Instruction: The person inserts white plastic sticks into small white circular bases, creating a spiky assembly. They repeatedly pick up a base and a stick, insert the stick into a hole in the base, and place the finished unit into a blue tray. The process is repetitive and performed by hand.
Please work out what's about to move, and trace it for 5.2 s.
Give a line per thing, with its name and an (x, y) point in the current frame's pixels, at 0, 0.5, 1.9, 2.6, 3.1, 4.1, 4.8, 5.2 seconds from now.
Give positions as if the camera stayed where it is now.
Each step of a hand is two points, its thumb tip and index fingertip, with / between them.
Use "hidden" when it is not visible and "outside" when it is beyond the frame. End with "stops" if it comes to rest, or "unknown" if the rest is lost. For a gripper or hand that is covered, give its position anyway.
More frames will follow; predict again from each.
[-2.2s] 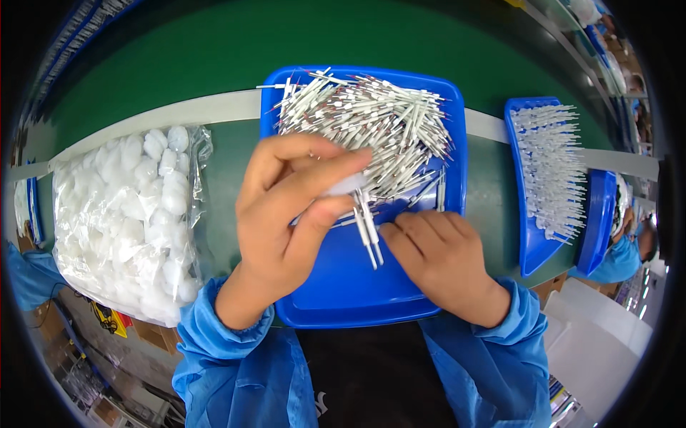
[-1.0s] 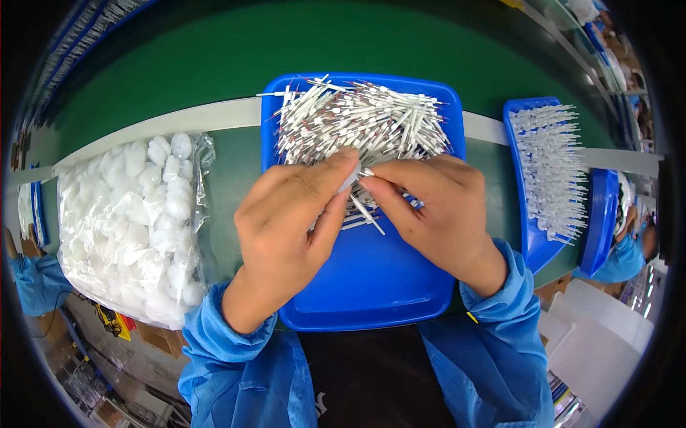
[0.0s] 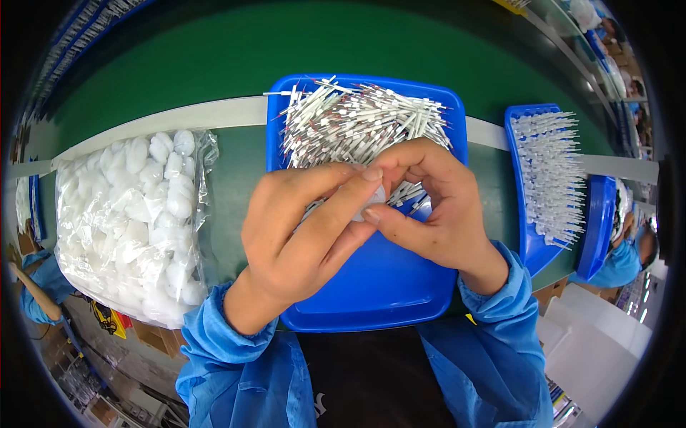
white circular base with sticks: (370, 200) (380, 212) (329, 164) (366, 176) (366, 183) (368, 201) (324, 179) (341, 173)
white plastic stick: hidden hidden (376, 181) (388, 172) hidden hidden hidden hidden
white plastic stick: hidden hidden hidden hidden hidden hidden (429, 193) (381, 186)
left hand: (363, 215)/(372, 175) (377, 226)/(382, 187) (325, 180)/(329, 141) (351, 194)/(360, 159) (354, 200)/(358, 156) (358, 219)/(373, 180) (313, 186)/(334, 141) (325, 192)/(331, 146)
right hand: (368, 215)/(368, 171) (386, 205)/(387, 182) (380, 193)/(379, 176) (379, 180)/(388, 171) (376, 181)/(385, 168) (385, 203)/(387, 178) (403, 214)/(411, 195) (379, 194)/(380, 174)

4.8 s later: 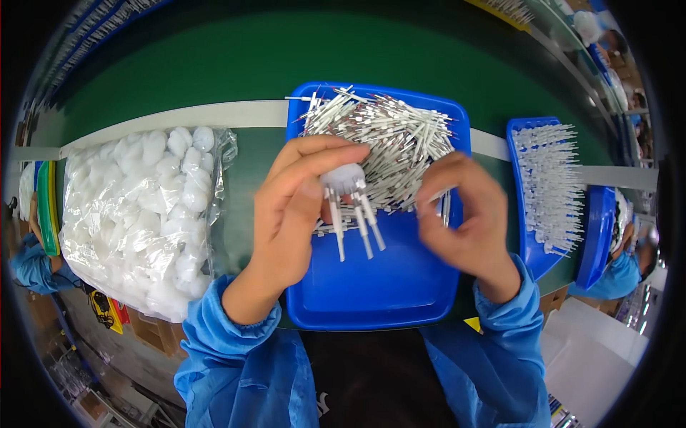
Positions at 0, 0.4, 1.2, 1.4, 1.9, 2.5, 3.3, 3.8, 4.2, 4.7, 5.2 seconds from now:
white circular base with sticks: (343, 178) (356, 175) (363, 179) (361, 183) (366, 188) (380, 198) (400, 259) (392, 272) (389, 270) (382, 272) (446, 261)
white plastic stick: (437, 196) (393, 189) (388, 178) (384, 182) hidden hidden hidden hidden hidden hidden hidden
left hand: (332, 184)/(353, 144) (341, 192)/(350, 149) (355, 194)/(366, 164) (356, 199)/(364, 169) (375, 215)/(367, 161) (374, 217)/(389, 170) (369, 274)/(389, 229) (370, 277)/(379, 267) (373, 272)/(378, 266) (363, 272)/(370, 263) (339, 266)/(351, 250)
right hand: (413, 216)/(420, 197) (391, 196)/(392, 178) (387, 188)/(396, 184) (387, 193)/(395, 182) (406, 191)/(408, 157) (398, 202)/(400, 184) (417, 266)/(417, 256) (410, 275)/(411, 265) (405, 274)/(409, 262) (397, 277)/(399, 267) (456, 275)/(460, 268)

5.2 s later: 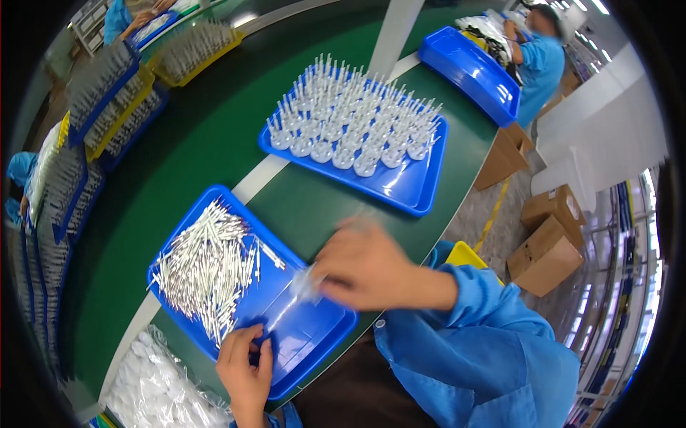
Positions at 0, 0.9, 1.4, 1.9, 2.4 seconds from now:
white circular base with sticks: (305, 286) (409, 164) hidden hidden hidden
left hand: (265, 345)/(258, 331) (271, 347)/(269, 333) (249, 339)/(240, 332) (175, 427)/outside outside
right hand: (327, 284)/(322, 278) (427, 171)/(429, 169) (301, 276)/(292, 271) (290, 282)/(272, 273) (176, 427)/outside

